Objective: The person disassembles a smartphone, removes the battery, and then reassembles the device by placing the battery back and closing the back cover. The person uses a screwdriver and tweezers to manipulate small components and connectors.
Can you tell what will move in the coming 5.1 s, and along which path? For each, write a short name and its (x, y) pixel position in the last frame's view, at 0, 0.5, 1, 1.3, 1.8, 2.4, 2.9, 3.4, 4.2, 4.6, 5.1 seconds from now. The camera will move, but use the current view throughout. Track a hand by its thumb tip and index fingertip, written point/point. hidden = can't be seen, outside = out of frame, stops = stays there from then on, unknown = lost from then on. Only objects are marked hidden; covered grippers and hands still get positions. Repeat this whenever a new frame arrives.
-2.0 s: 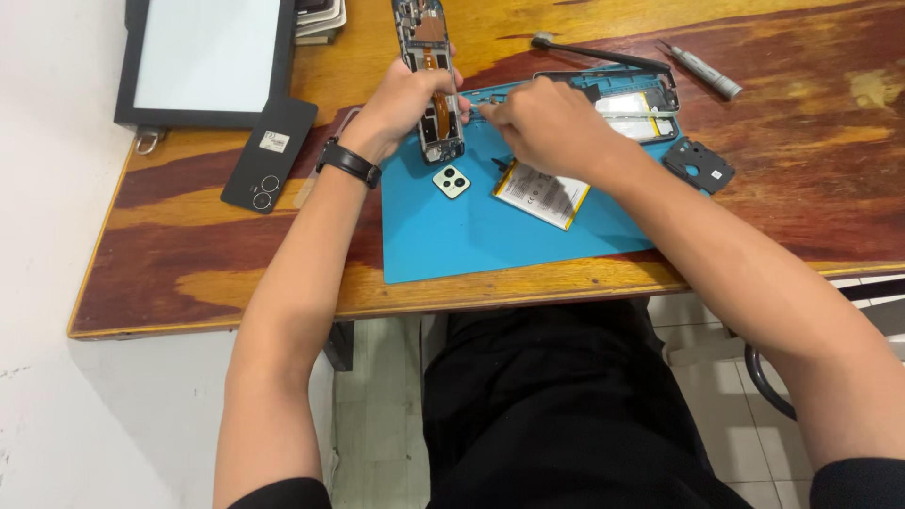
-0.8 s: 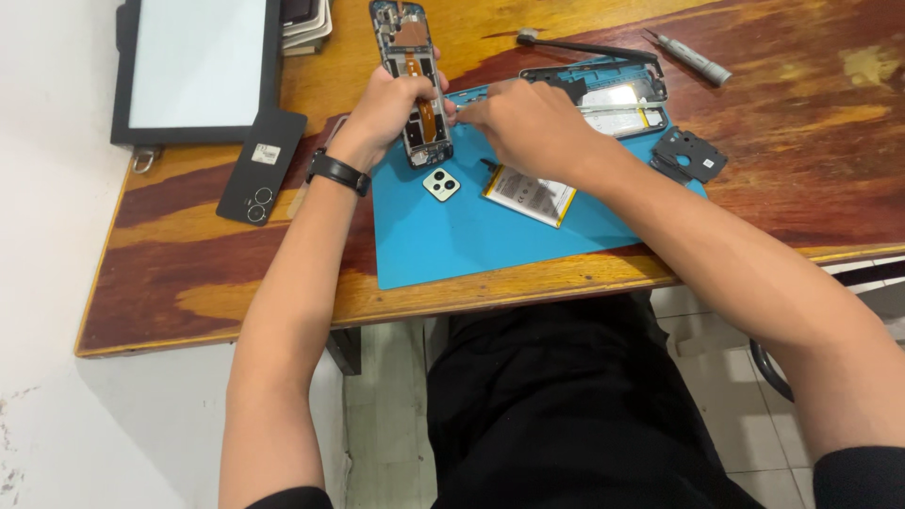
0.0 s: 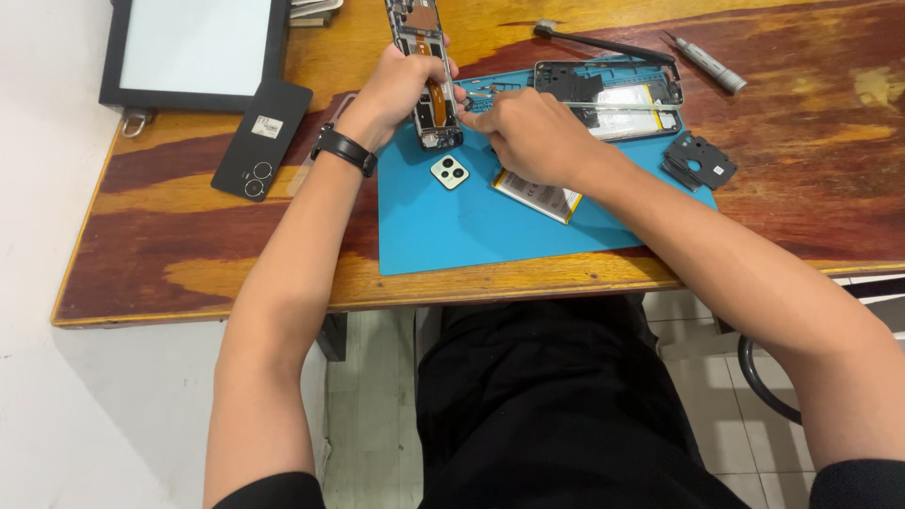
black cleaning brush: (605, 44) (605, 44) (605, 44) (605, 44) (605, 44) (605, 44) (605, 44) (590, 10) (529, 96) (528, 96) (527, 62)
blue-handled metal pry tool: hidden hidden hidden hidden hidden hidden (598, 11) (615, 2) (563, 65) (559, 70) (566, 43)
left hand: (442, 71)/(448, 47) (437, 75)/(448, 42) (436, 75)/(448, 45) (436, 76)/(447, 43) (439, 78)/(450, 46) (436, 75)/(450, 46) (462, 58)/(467, 35) (450, 25)/(478, 35) (444, 19)/(473, 38) (413, 7)/(469, 38) outside/(469, 40)
right hand: (497, 132)/(459, 118) (501, 134)/(463, 129) (496, 128)/(458, 110) (497, 135)/(457, 123) (500, 127)/(461, 112) (493, 133)/(458, 123) (586, 34)/(597, 9) (607, 10)/(614, 2) (538, 95)/(565, 67) (535, 99)/(560, 74) (531, 64)/(559, 51)

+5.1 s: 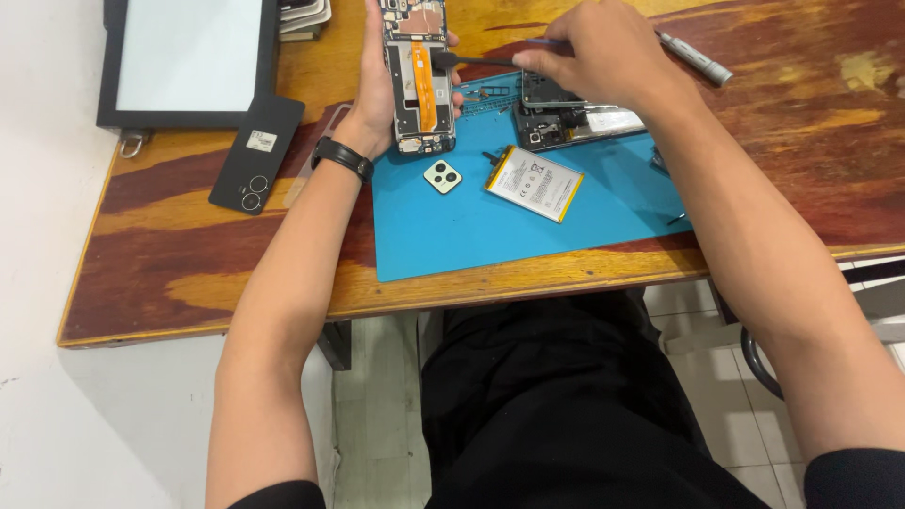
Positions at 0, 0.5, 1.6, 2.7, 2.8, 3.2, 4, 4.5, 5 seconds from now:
black cleaning brush: (509, 62) (511, 52) (484, 92) (482, 69) (490, 73) (488, 80) (517, 116) (515, 113) (528, 112)
blue-handled metal pry tool: (552, 42) (556, 35) (504, 73) (518, 61) (526, 63) (523, 73) (552, 82) (550, 78) (565, 71)
left hand: (362, 3)/(455, 44) (364, 4)/(458, 42) (370, 5)/(464, 41) (369, 14)/(467, 48) (370, 12)/(467, 47) (376, 11)/(465, 41) (450, 64)/(470, 48) stops
right hand: (518, 64)/(545, 50) (520, 55)/(560, 49) (487, 92)/(531, 97) (490, 70)/(523, 78) (500, 75)/(539, 85) (498, 86)/(531, 95) (533, 118)/(567, 86) (529, 117)/(559, 85) (545, 122)/(578, 82)

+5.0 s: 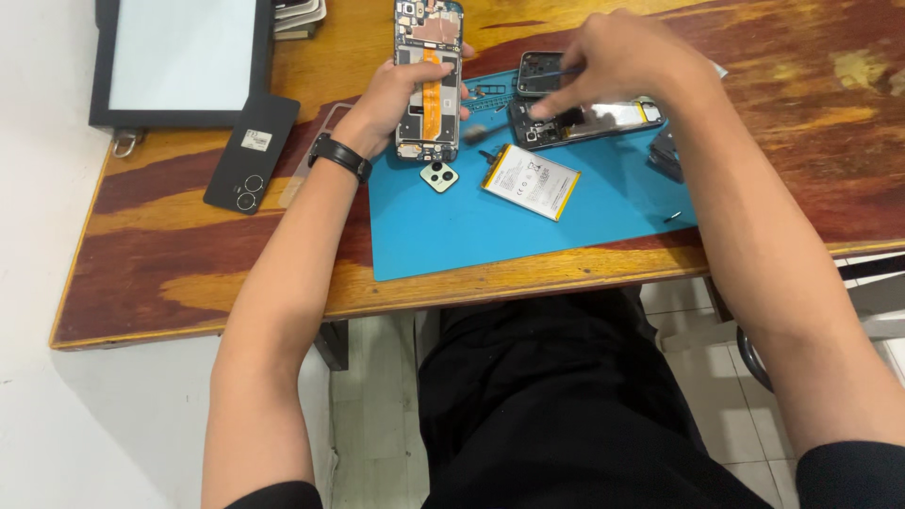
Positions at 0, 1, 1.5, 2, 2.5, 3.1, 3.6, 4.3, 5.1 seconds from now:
black cleaning brush: (526, 115) (567, 61) (565, 61) (563, 63) (563, 64) (567, 60) stops
blue-handled metal pry tool: (563, 73) hidden hidden hidden hidden hidden hidden hidden (487, 116)
left hand: (447, 65)/(467, 52) (449, 56)/(474, 52) (446, 53)/(470, 53) (443, 47)/(469, 52) stops
right hand: (543, 124)/(575, 85) (471, 131)/(495, 133) (469, 135)/(485, 131) (468, 131)/(487, 134) (465, 134)/(478, 129) stops

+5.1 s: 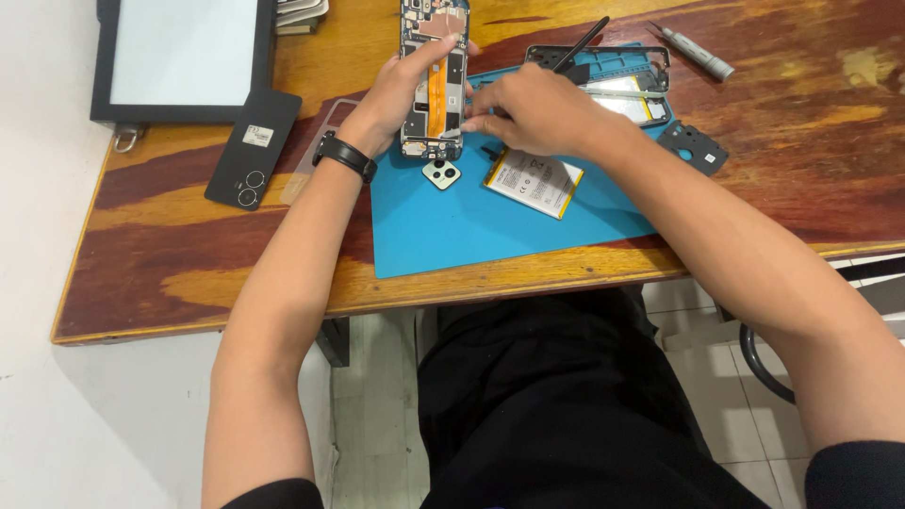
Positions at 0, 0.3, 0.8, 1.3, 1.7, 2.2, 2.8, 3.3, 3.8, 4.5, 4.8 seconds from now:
open phone chassis with orange ribbon cable: (434, 76) (436, 77) (433, 79) (416, 77) (415, 78) (420, 80) (426, 80) (422, 82) (428, 80) stops
black cleaning brush: (573, 52) (575, 52) (571, 56) (542, 63) (541, 71) (551, 65) (555, 62) (557, 64) (566, 56) stops
blue-handled metal pry tool: (489, 115) (490, 116) (486, 120) (470, 124) (478, 125) (478, 128) (487, 123) stops
left hand: (447, 42)/(472, 52) (449, 42)/(473, 52) (450, 42)/(477, 52) (419, 44)/(453, 51) (414, 45)/(458, 41) (423, 46)/(466, 43) (426, 41)/(465, 45) (429, 42)/(467, 46) (435, 45)/(472, 49) stops
right hand: (473, 132)/(481, 123) (470, 130)/(475, 119) (465, 134)/(471, 123) (444, 136)/(451, 127) (457, 139)/(465, 130) (458, 140)/(466, 132) (464, 137)/(469, 125) (461, 137)/(466, 124) (462, 141)/(492, 131) (456, 144)/(484, 134) (454, 146)/(485, 134)

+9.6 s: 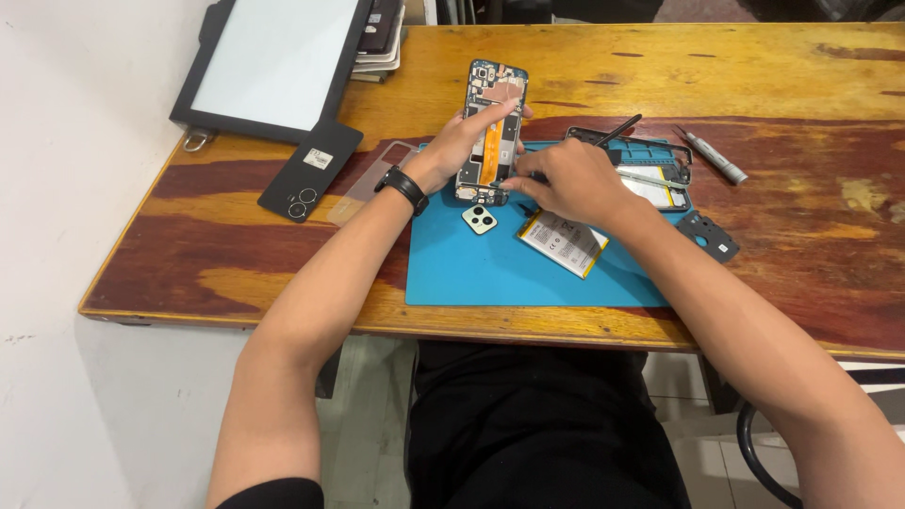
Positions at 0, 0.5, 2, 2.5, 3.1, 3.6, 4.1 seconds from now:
black cleaning brush: (611, 134) (613, 132) hidden (633, 118) (612, 134) (595, 144) hidden
blue-handled metal pry tool: (533, 177) (537, 173) (567, 132) (560, 145) (541, 197) (535, 220) (561, 131)
white battery with yellow edges: (563, 240) (563, 240) (563, 240) (563, 240) (563, 240) (568, 245) (533, 173)
left hand: (512, 103)/(530, 116) (511, 103)/(531, 116) (464, 72)/(534, 114) (466, 71)/(534, 110) (505, 90)/(520, 120) (489, 82)/(514, 115) (481, 77)/(528, 101)
right hand: (507, 185)/(522, 178) (508, 186)/(521, 175) (552, 128)/(565, 137) (539, 145)/(551, 150) (521, 228)/(532, 202) (546, 252)/(568, 223) (544, 149)/(542, 142)

